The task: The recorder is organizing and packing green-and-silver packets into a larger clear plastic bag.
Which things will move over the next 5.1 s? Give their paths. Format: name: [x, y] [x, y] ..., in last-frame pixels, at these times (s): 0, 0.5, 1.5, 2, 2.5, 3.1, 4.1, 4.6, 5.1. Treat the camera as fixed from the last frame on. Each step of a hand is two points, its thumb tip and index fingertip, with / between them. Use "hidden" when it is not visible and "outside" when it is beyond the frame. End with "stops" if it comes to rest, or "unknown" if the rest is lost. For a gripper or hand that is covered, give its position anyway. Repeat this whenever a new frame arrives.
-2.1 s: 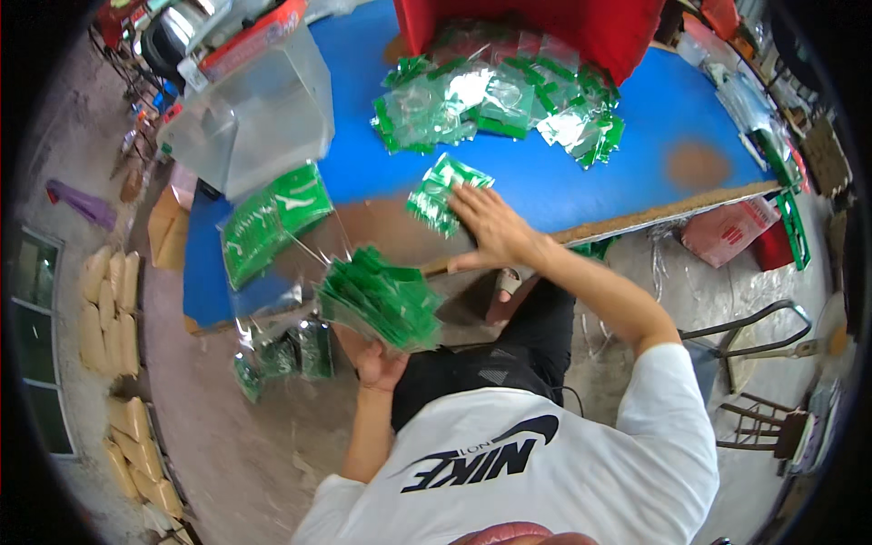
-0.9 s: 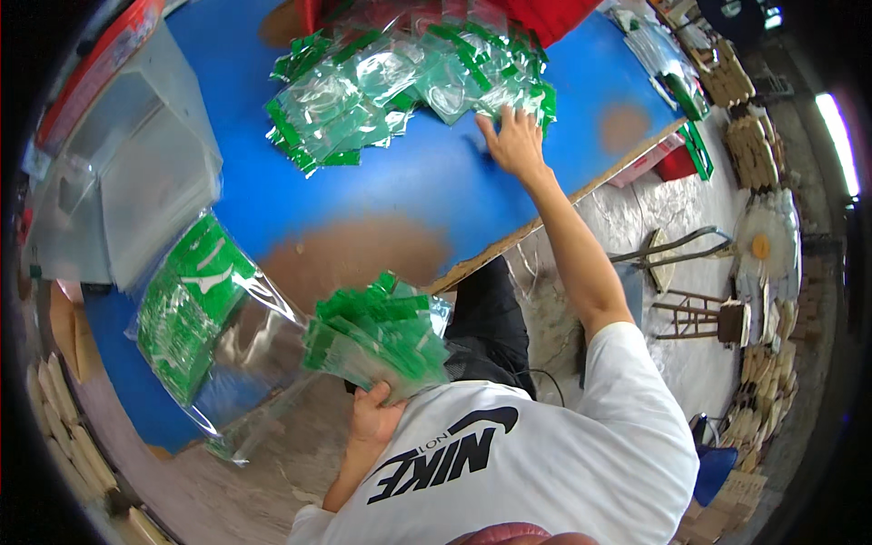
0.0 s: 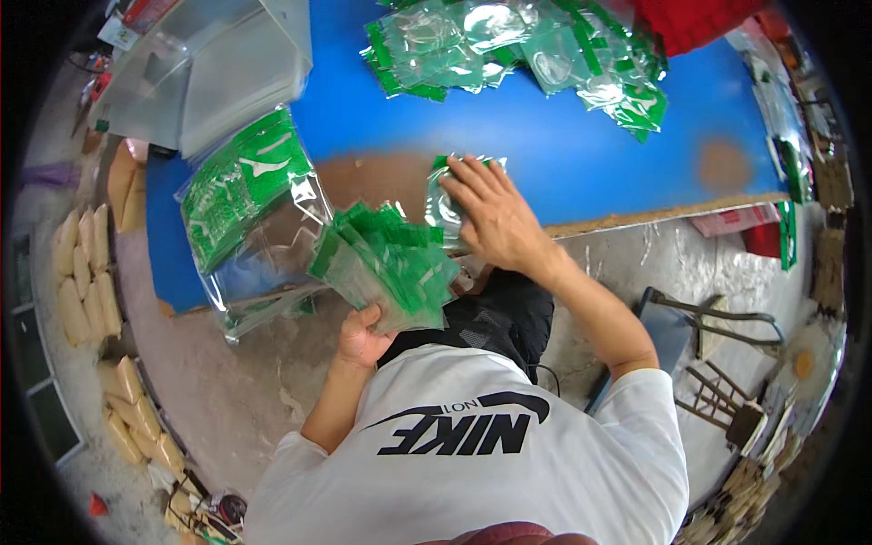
stack of green-and-silver packets: [384, 264] [407, 267] [406, 256] [414, 167] [412, 166] [393, 147] [397, 160] [435, 167] [471, 227]
left hand: [371, 314]/[383, 279] [400, 317]/[407, 281] [412, 294]/[425, 261] [425, 236]/[407, 184] [428, 210]/[361, 125] [407, 201]/[383, 147] [413, 207]/[373, 139] [441, 215]/[389, 144] [474, 260]/[451, 183]
right hand: [473, 214]/[452, 173] [464, 248]/[422, 212] [467, 242]/[459, 215] [444, 225]/[472, 114] [427, 208]/[443, 129] [419, 203]/[437, 132] [462, 187]/[486, 109] [446, 179]/[455, 134] [477, 267]/[458, 166]

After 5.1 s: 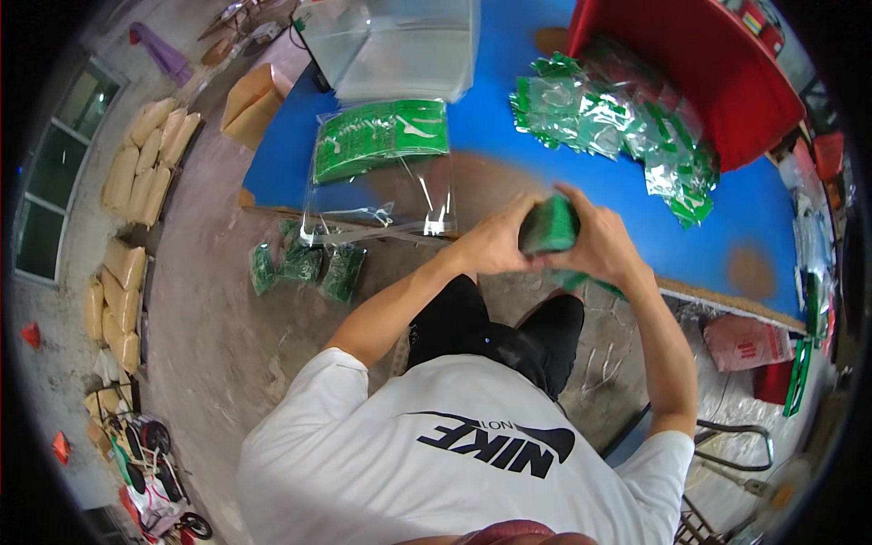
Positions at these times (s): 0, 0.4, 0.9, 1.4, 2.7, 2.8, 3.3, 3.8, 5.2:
stack of green-and-silver packets: [550, 229] [538, 243] [529, 255] [496, 250] [454, 213] [454, 212] [502, 203] [489, 199] hidden
large clear plastic bag of packets: [381, 163] [381, 163] [381, 163] [375, 166] [425, 174] [439, 186] [489, 188] [487, 187] [516, 209]
left hand: [541, 262]/[547, 194] [510, 212]/[503, 187] [466, 218]/[451, 175] [401, 212]/[425, 180] [498, 160]/[496, 157] [518, 157]/[515, 153] [582, 211]/[580, 204] [457, 170]/[459, 150] [469, 198]/[471, 167]
right hand: [546, 259]/[559, 178] [532, 235]/[541, 207] [545, 232]/[540, 220] [519, 223]/[504, 224] [453, 159]/[440, 160] [444, 150]/[436, 150] [562, 194]/[535, 178] [536, 152]/[486, 147] [524, 226]/[532, 208]

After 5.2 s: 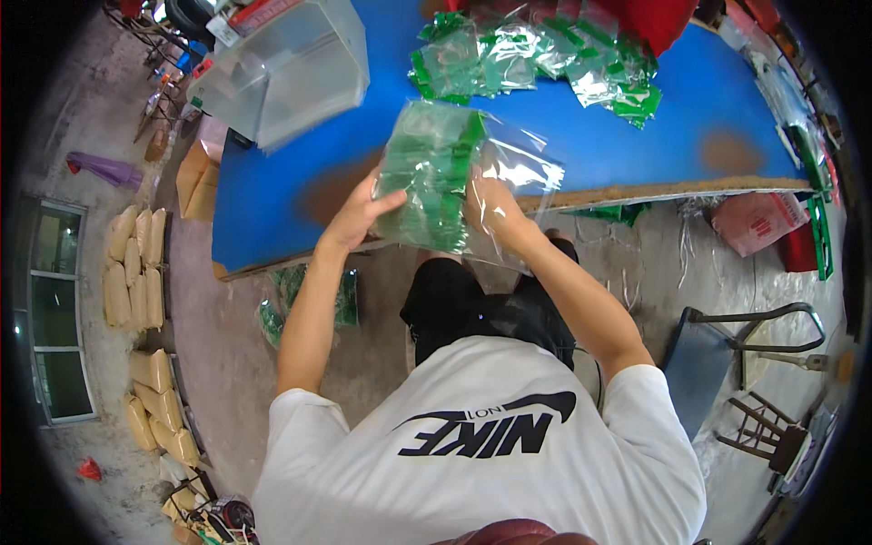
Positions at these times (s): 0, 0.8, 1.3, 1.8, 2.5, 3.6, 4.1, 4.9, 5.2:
large clear plastic bag of packets: [452, 180] [436, 192] [426, 186] [394, 205] [310, 196] stops
stack of green-and-silver packets: hidden hidden hidden hidden hidden [445, 223] [443, 221] [438, 249] [457, 229]
pile of loose green-and-silver packets: [538, 54] [538, 54] [538, 54] [545, 59] [540, 94] [502, 86] stops
left hand: [401, 189]/[398, 158] [393, 205]/[366, 177] [452, 188]/[434, 140] [402, 240]/[395, 189] [333, 210]/[329, 182] [447, 237]/[453, 231] [451, 240]/[447, 225] [450, 267]/[451, 249] [467, 247]/[469, 236]
right hand: [472, 193]/[473, 172] [440, 217]/[451, 243] [527, 236]/[513, 234] [474, 73]/[475, 38] [516, 114]/[529, 97] [508, 187]/[524, 160] [498, 167]/[510, 148] [484, 198]/[489, 169] [501, 182]/[492, 167]

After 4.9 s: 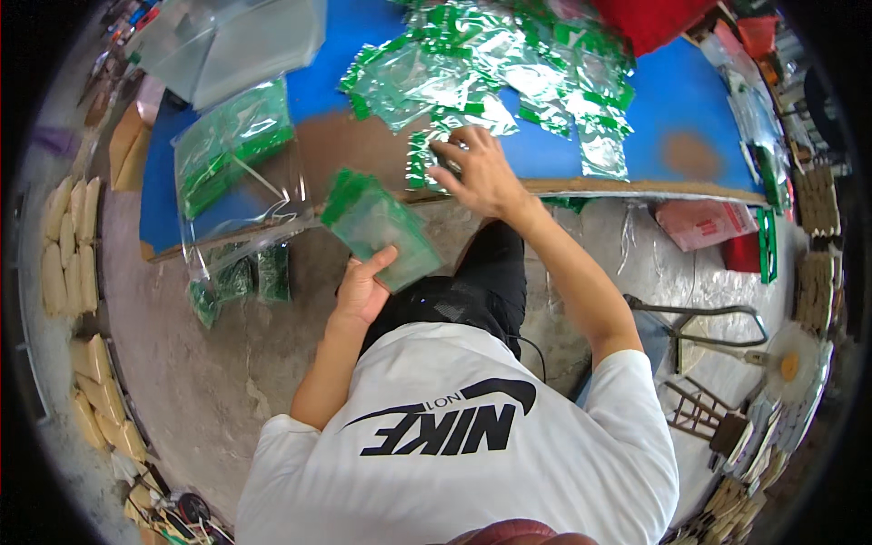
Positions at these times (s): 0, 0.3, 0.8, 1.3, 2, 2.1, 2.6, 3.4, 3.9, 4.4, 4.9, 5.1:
stack of green-and-silver packets: [379, 229] [399, 207] [370, 209] [355, 214] [349, 211] [345, 214] [323, 219] [359, 209] [356, 219] [394, 216] [405, 207] [408, 200]
green-and-silver packet: [602, 150] [602, 150] [602, 150] [602, 150] [602, 150] [602, 150] [602, 150] [602, 150] [602, 150] [602, 150] [476, 154] hidden
green-and-silver packet: hidden hidden hidden [384, 101] [374, 110] [374, 110] [342, 173] hidden hidden hidden hidden hidden
green-and-silver packet: hidden hidden hidden hidden hidden [413, 66] [413, 66] [428, 69] [414, 149] hidden hidden hidden
left hand: [392, 249]/[393, 229] [410, 227]/[412, 214] [382, 229]/[380, 211] [365, 231]/[365, 214] [361, 236]/[363, 214] [357, 240]/[358, 216] [344, 242]/[344, 220] [366, 239]/[367, 216] [356, 262]/[371, 227] [388, 254]/[392, 227] [399, 238]/[404, 214] [408, 232]/[412, 206]
right hand: [433, 176]/[441, 144] [453, 160]/[444, 142] [403, 111]/[409, 79] [413, 140]/[425, 101] [395, 135]/[396, 103] [390, 136]/[394, 98] [381, 204]/[371, 184] [386, 100]/[404, 69] [441, 170]/[445, 166] [428, 170]/[426, 176] [487, 191]/[489, 164] [523, 131]/[535, 118]

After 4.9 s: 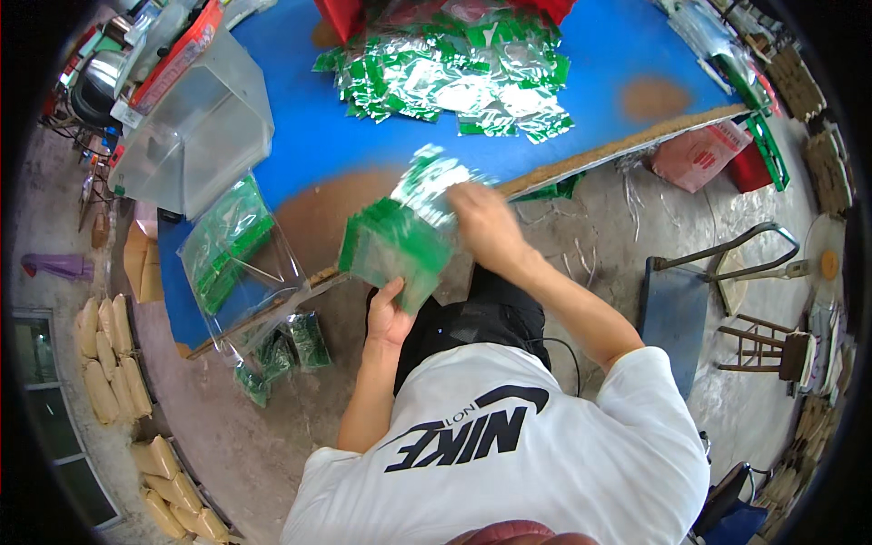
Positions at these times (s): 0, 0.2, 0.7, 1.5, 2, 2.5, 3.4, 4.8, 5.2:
stack of green-and-silver packets: [395, 252] [394, 245] [385, 264] [370, 257] [358, 267] [366, 263] [363, 264] [354, 268] [362, 274]
green-and-silver packet: [542, 120] [542, 120] [469, 167] hidden hidden hidden hidden hidden hidden
green-and-silver packet: hidden hidden hidden [484, 116] [484, 116] [484, 116] [484, 116] [484, 116] [418, 156]
green-and-silver packet: hidden hidden hidden hidden [389, 148] [365, 174] hidden hidden hidden
left hand: [397, 281]/[398, 258] [402, 274]/[401, 249] [386, 296]/[394, 267] [376, 300]/[379, 272] [363, 303]/[367, 274] [366, 318]/[377, 277] [368, 303]/[371, 272] [356, 311]/[367, 270] [356, 315]/[362, 280]
right hand: [462, 213]/[455, 188] [474, 145]/[481, 128] [490, 192]/[477, 183] [411, 154]/[415, 128] [403, 213]/[397, 176] [408, 202]/[404, 200] [430, 89]/[445, 59] [392, 234]/[404, 241] [403, 197]/[421, 180]

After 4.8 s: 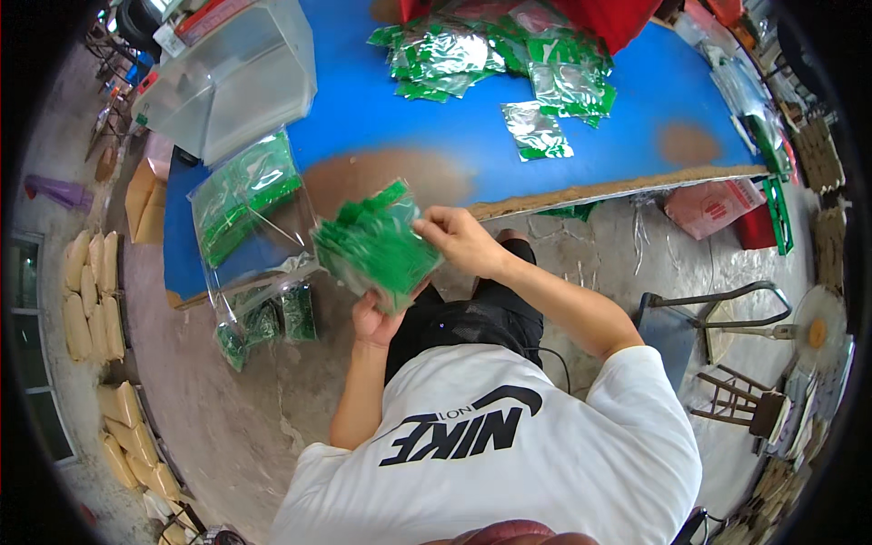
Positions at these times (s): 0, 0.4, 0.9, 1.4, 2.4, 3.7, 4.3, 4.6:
stack of green-and-silver packets: [376, 247] [379, 255] [388, 249] [370, 253] [354, 264] [395, 170] [391, 155] [393, 169]
green-and-silver packet: [535, 131] [465, 150] hidden hidden hidden hidden hidden hidden
green-and-silver packet: hidden hidden hidden [500, 99] [426, 158] hidden hidden hidden
left hand: [370, 290]/[386, 252] [367, 295]/[376, 260] [375, 291]/[373, 261] [356, 297]/[366, 262] [349, 313]/[353, 274] [404, 210]/[339, 147] [411, 202]/[351, 135] [413, 205]/[357, 143]
right hand: [423, 220]/[432, 230] [439, 186]/[458, 173] [542, 84]/[580, 83] [476, 165]/[448, 148] [396, 212]/[416, 162] [409, 211]/[416, 145] [400, 198]/[403, 135] [408, 215]/[409, 143]

